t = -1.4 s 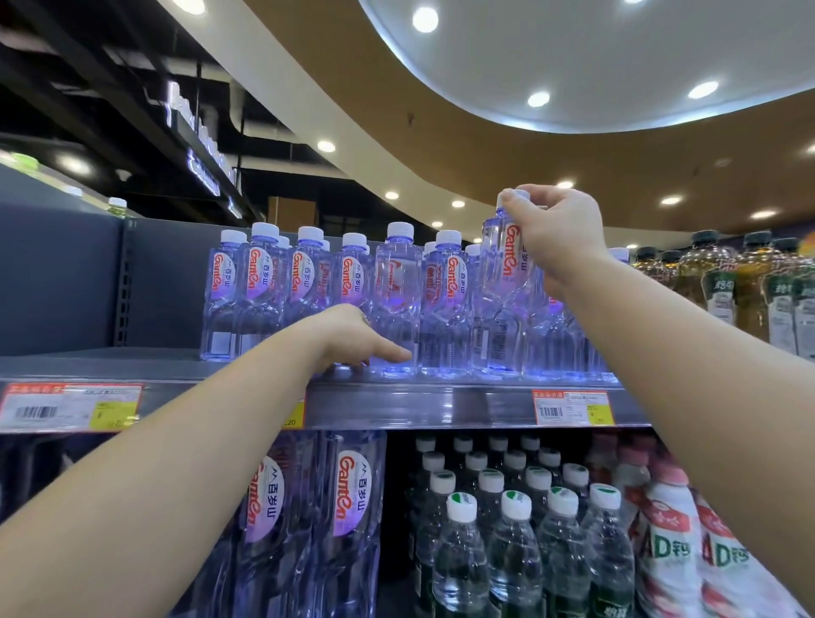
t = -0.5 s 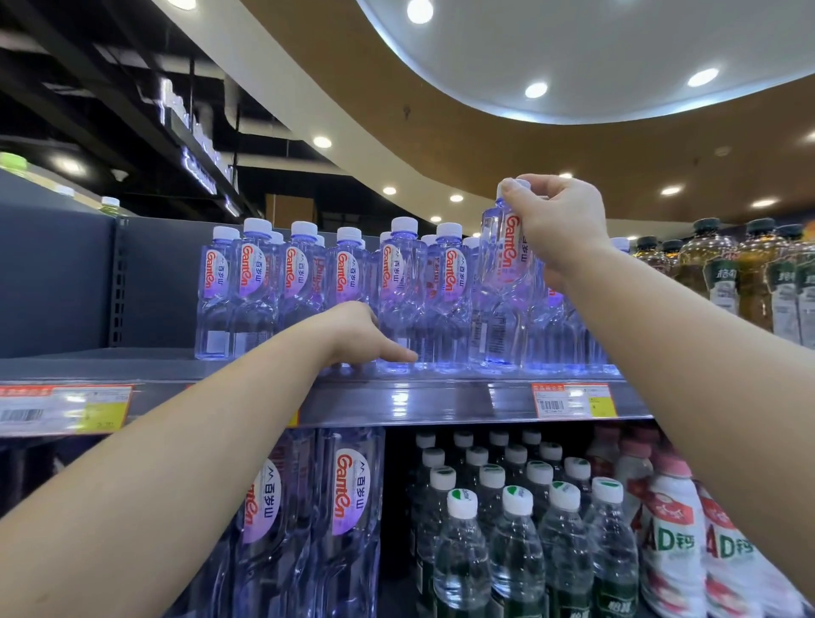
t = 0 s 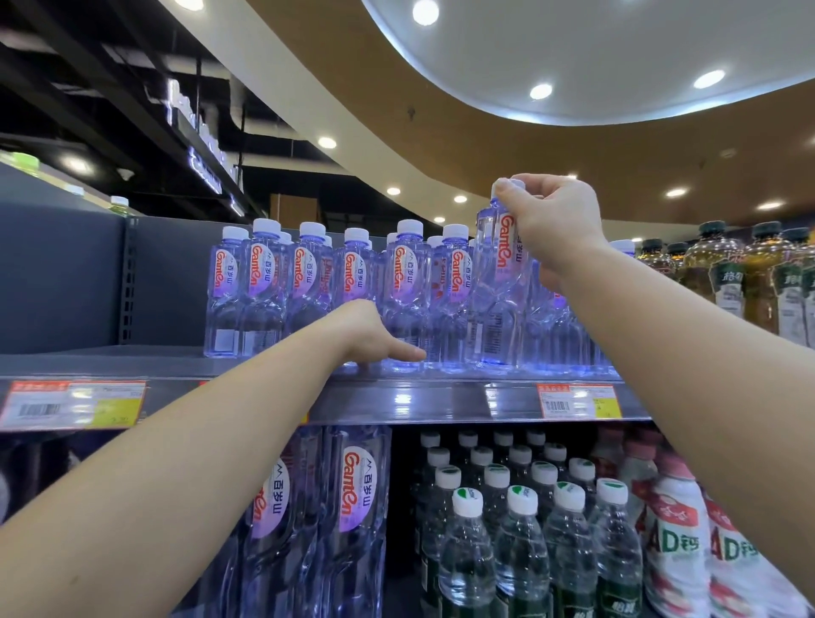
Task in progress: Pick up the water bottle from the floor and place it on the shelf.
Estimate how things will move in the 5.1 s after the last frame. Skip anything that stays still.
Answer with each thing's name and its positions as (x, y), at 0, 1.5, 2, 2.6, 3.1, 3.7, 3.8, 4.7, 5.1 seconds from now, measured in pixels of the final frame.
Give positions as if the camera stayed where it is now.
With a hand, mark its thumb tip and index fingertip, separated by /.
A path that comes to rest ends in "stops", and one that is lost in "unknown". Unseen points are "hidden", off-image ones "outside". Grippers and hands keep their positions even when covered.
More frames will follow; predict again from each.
clear Ganten water bottle with white cap: (406, 298) (354, 293) stops
clear Ganten water bottle with white cap: (500, 278) (454, 295) stops
left hand: (429, 350)/(378, 356) (369, 328)/(323, 301) (305, 335)/(261, 307) unknown
right hand: (500, 177)/(503, 180) (471, 253)/(465, 280) (364, 295)/(362, 299) unknown

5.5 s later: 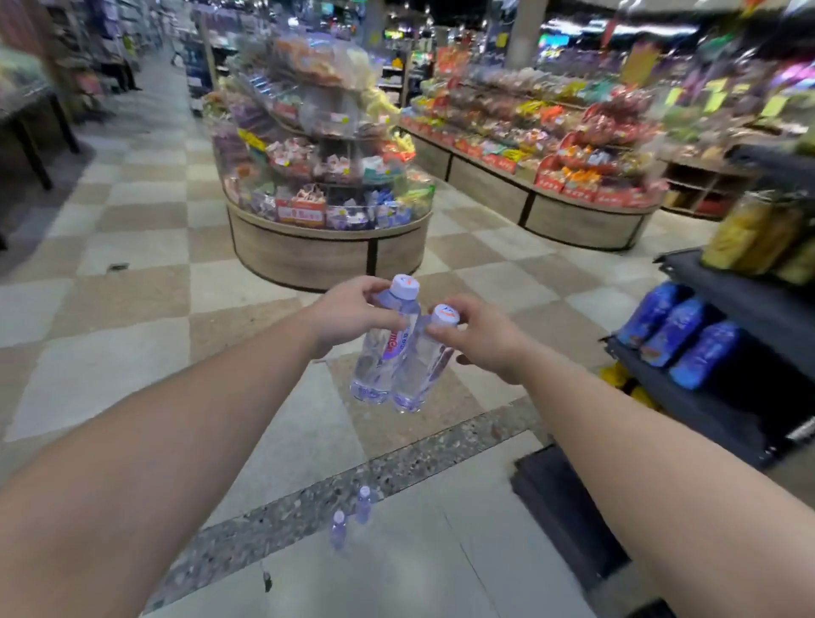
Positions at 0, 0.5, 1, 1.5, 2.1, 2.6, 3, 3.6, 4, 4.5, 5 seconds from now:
clear Ganten water bottle with white cap: (386, 342) outside hidden hidden hidden hidden hidden hidden hidden hidden hidden
clear Ganten water bottle with white cap: (425, 359) outside hidden hidden hidden hidden hidden hidden hidden hidden hidden
left hand: (408, 335)/(404, 302) outside unknown
right hand: (427, 328)/(429, 319) outside unknown

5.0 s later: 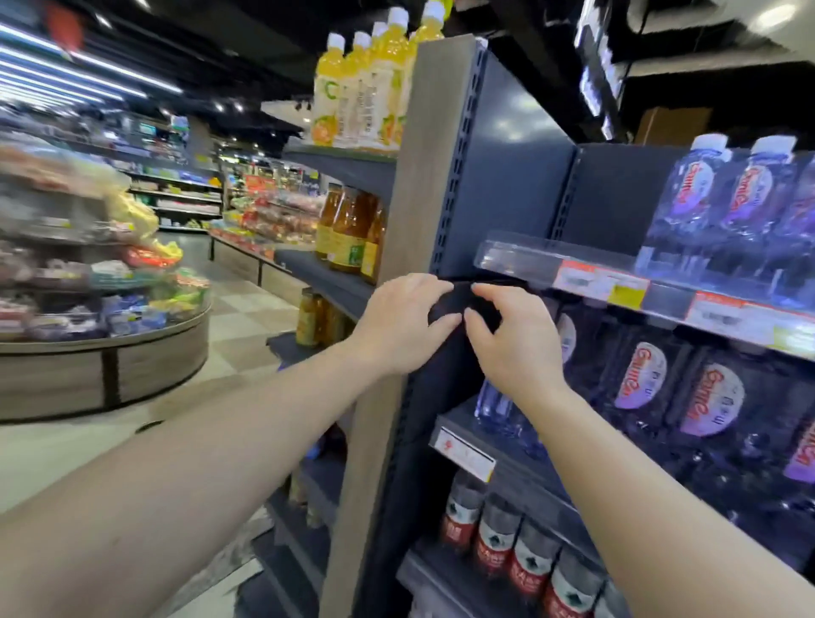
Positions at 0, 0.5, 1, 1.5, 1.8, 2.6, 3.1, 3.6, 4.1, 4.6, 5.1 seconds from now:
clear Ganten water bottle with white cap: hidden outside outside outside outside outside outside outside (293, 545) (631, 377) (724, 178)
clear Ganten water bottle with white cap: hidden outside outside outside outside outside outside outside outside (716, 540) (743, 371)
left hand: (457, 313)/(448, 284) outside outside outside outside outside outside outside (343, 548)/(373, 503) (763, 325)/(688, 284) (784, 123)/(759, 138)
right hand: (469, 312)/(472, 288) outside outside outside outside outside outside outside/(4, 339) (403, 563)/(452, 508) (752, 431)/(801, 398) (791, 286)/outside

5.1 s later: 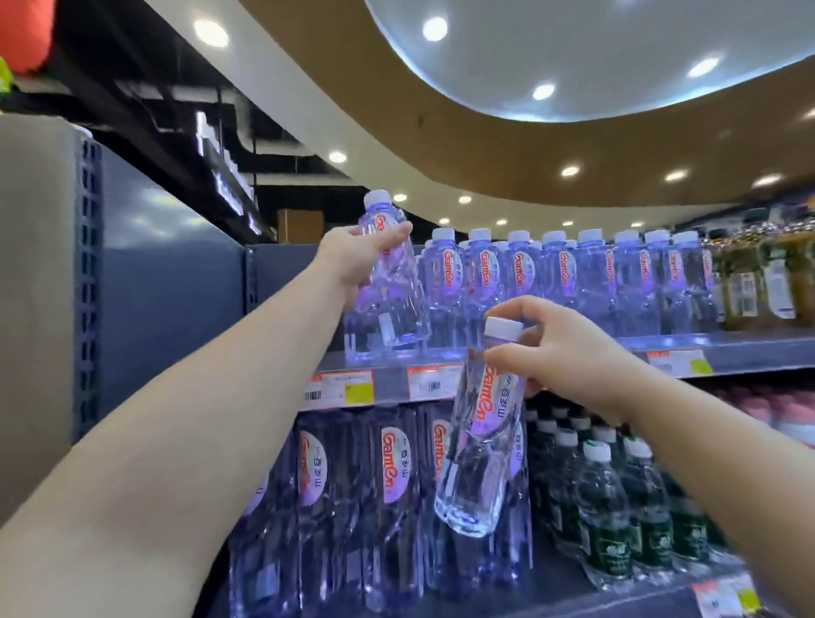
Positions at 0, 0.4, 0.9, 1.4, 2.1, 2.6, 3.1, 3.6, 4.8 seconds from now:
clear Ganten water bottle with white cap: (393, 273) (404, 293) (409, 295) stops
clear Ganten water bottle with white cap: (481, 428) (481, 415) (474, 387) (410, 373) (372, 291) (370, 295) (369, 296) (380, 295) (380, 295)
left hand: (416, 233)/(403, 242) (435, 271)/(406, 263) (429, 287)/(394, 275) (433, 388)/(404, 360) (387, 290)/(376, 288) (386, 304)/(364, 293) (387, 320)/(361, 300) (429, 296)/(368, 238) (515, 327)/(504, 261)
right hand: (480, 353)/(482, 327) (477, 347)/(477, 326) (464, 321)/(461, 304) (400, 297)/(398, 288) (449, 358)/(447, 342) (447, 355)/(449, 345) (496, 337)/(494, 326) (523, 330)/(516, 319) (536, 338)/(525, 326)

